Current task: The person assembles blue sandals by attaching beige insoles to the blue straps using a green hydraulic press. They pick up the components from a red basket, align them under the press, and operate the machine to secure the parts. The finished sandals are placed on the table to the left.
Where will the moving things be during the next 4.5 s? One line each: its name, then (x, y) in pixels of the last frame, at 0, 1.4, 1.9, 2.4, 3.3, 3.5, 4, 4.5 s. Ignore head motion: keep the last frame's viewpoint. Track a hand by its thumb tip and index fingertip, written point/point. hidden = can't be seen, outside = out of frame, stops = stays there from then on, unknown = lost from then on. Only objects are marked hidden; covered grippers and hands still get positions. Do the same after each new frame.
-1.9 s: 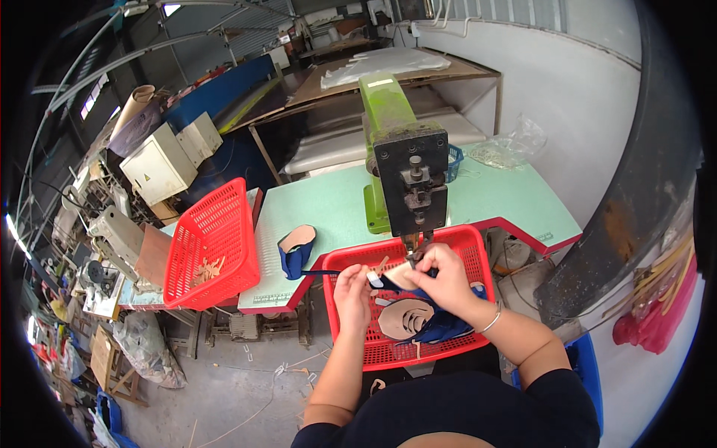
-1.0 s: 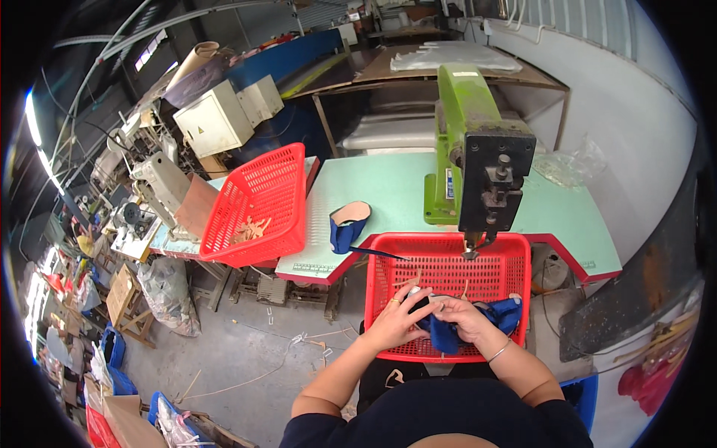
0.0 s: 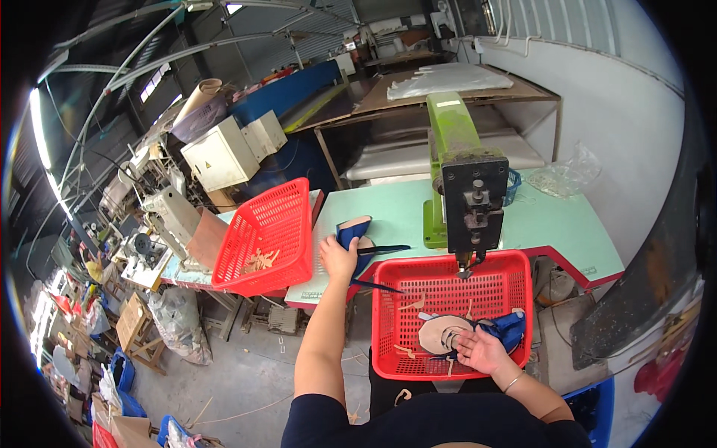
blue sandal upper with beige lining: (354, 234) (335, 244) stops
blue sandal upper with beige lining: hidden (454, 337) (433, 317) (441, 335) (437, 321) (435, 318) (445, 330) (457, 329)
left hand: (362, 241)/(339, 232) (446, 321)/(445, 318) (421, 321)/(425, 318) (424, 331)/(424, 326) (436, 325)/(435, 317) (436, 324)/(435, 315) (442, 331)/(439, 316) (448, 326)/(448, 316)
right hand: (480, 326)/(465, 334) (474, 332)/(472, 330) (466, 330)/(464, 324) (454, 335)/(448, 324) (449, 331)/(447, 326) (449, 330)/(448, 324) (459, 332)/(459, 324) (469, 316)/(470, 309)

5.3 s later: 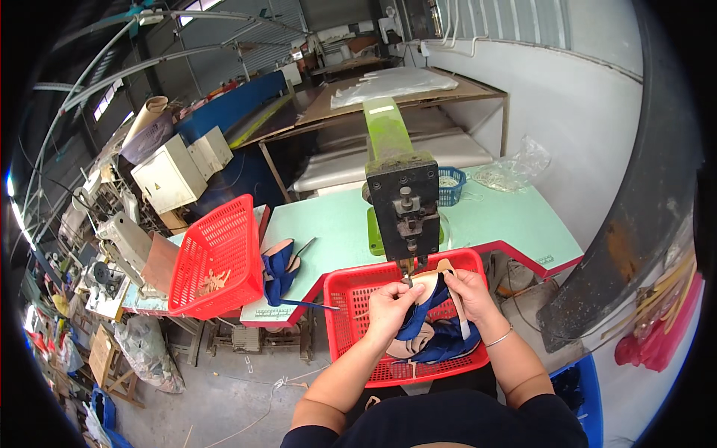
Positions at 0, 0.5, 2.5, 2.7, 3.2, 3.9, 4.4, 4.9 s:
left hand: (421, 288)/(419, 293) (412, 286)/(409, 295) (404, 298)/(403, 293) (407, 299)/(410, 294) (406, 298)/(409, 296) (412, 295)/(413, 290) (410, 292)/(409, 293) (404, 296)/(406, 296)
right hand: (448, 276)/(439, 280) (444, 275)/(435, 279) (429, 299)/(422, 294) (434, 296)/(425, 292) (433, 291)/(424, 284) (440, 285)/(431, 280) (440, 291)/(433, 287) (437, 284)/(435, 284)

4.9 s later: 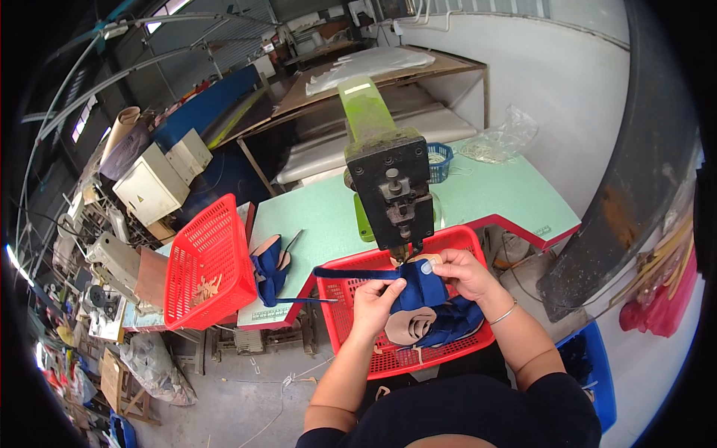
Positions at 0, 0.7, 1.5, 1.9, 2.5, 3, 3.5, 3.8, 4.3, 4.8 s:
blue sandal upper with beige lining: (419, 286) (415, 289) (406, 292) (407, 300) (430, 307) (438, 288) (440, 283) stops
left hand: (402, 282)/(403, 282) (390, 290)/(393, 292) (392, 272)/(391, 270) (390, 290)/(392, 288) (411, 290)/(412, 285) (410, 272)/(411, 276) stops
right hand: (434, 267)/(432, 267) (419, 267)/(418, 266) (418, 276)/(416, 272) (414, 297)/(414, 286) (434, 301)/(428, 293) (443, 276)/(438, 276) (446, 271)/(444, 271) (442, 270)/(443, 272) stops

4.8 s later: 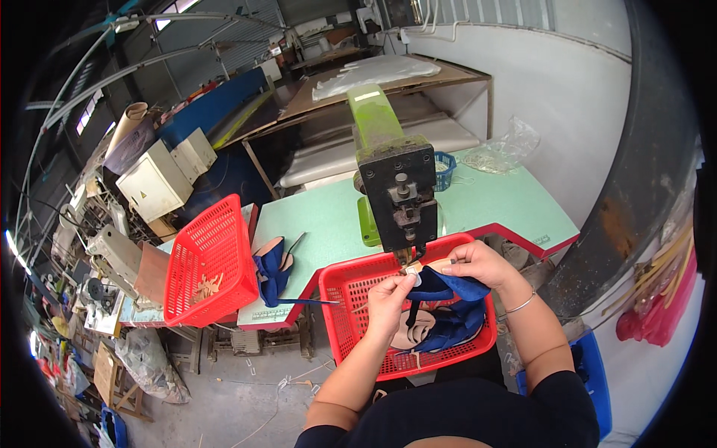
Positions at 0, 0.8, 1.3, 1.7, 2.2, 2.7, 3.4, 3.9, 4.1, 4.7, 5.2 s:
blue sandal upper with beige lining: (440, 283) (437, 251) (439, 250) (427, 257) (419, 272) (416, 275) (399, 316) (297, 243) (252, 193) (266, 249) (290, 240)
left hand: (410, 278)/(414, 280) (415, 276)/(421, 280) (417, 274)/(423, 278) (396, 275)/(405, 277) (396, 262)/(395, 254) (391, 260)/(386, 255) (372, 322)/(368, 303) (275, 237)/(276, 223) (249, 216)/(244, 211) (283, 277)/(278, 260) (316, 264)/(316, 254)
right hand: (443, 271)/(444, 273) (424, 239)/(422, 236) (425, 231)/(422, 230) (423, 241)/(417, 236) (434, 260)/(431, 254) (429, 266)/(430, 261) (404, 305)/(412, 298) (417, 297)/(408, 302) (435, 313)/(429, 316) (472, 318)/(468, 322) (449, 328)/(449, 327)

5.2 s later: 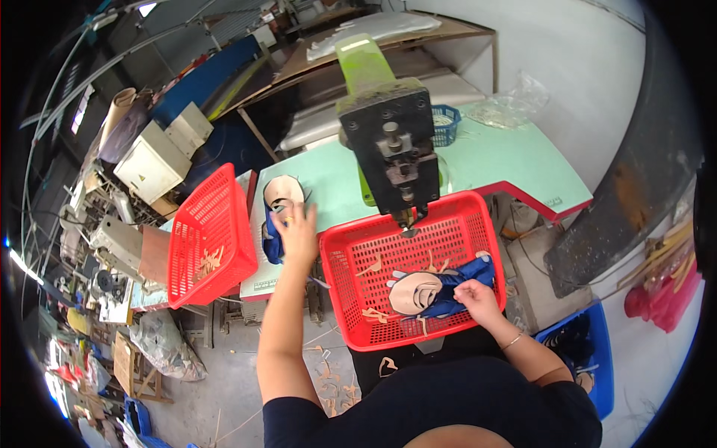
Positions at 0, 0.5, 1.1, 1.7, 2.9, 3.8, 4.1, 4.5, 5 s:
blue sandal upper with beige lining: (419, 293) (421, 294) (418, 297) (403, 294) (401, 286) (394, 280) (408, 294) (424, 286) (423, 278)
left hand: (314, 229)/(313, 218) (435, 297)/(441, 291) (425, 298)/(425, 295) (394, 286)/(398, 281) (395, 278)/(395, 273) (387, 280)/(378, 272) (397, 291)/(398, 278) (417, 282)/(409, 268) (418, 274)/(415, 260)
right hand: (455, 292)/(455, 291) (438, 301)/(436, 283) (437, 305)/(438, 285) (427, 270)/(411, 277) (408, 272)/(412, 280) (410, 280)/(417, 281) (421, 281)/(422, 276) (430, 263)/(423, 258) (441, 248)/(434, 244)

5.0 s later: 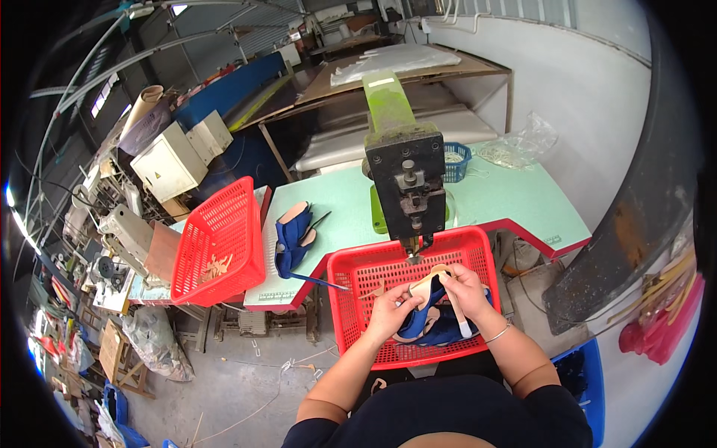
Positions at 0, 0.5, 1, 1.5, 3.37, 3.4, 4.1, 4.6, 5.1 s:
blue sandal upper with beige lining: (423, 305) (424, 307) (431, 283) (422, 282) (419, 278) (420, 277) (422, 279) (418, 281) (430, 277)
left hand: (420, 300)/(418, 287) (418, 297)/(420, 291) (424, 264)/(422, 275) (406, 268)/(406, 278) (409, 271)/(408, 264) (409, 271)/(409, 263) (411, 270)/(412, 261) (395, 272)/(397, 264) (407, 282)/(411, 271)
right hand: (444, 278)/(437, 273) (444, 278)/(436, 275) (458, 256)/(446, 258) (446, 256)/(437, 259) (437, 266)/(434, 268) (436, 266)/(434, 269) (432, 268)/(429, 265) (427, 272)/(426, 273) (432, 264)/(436, 263)

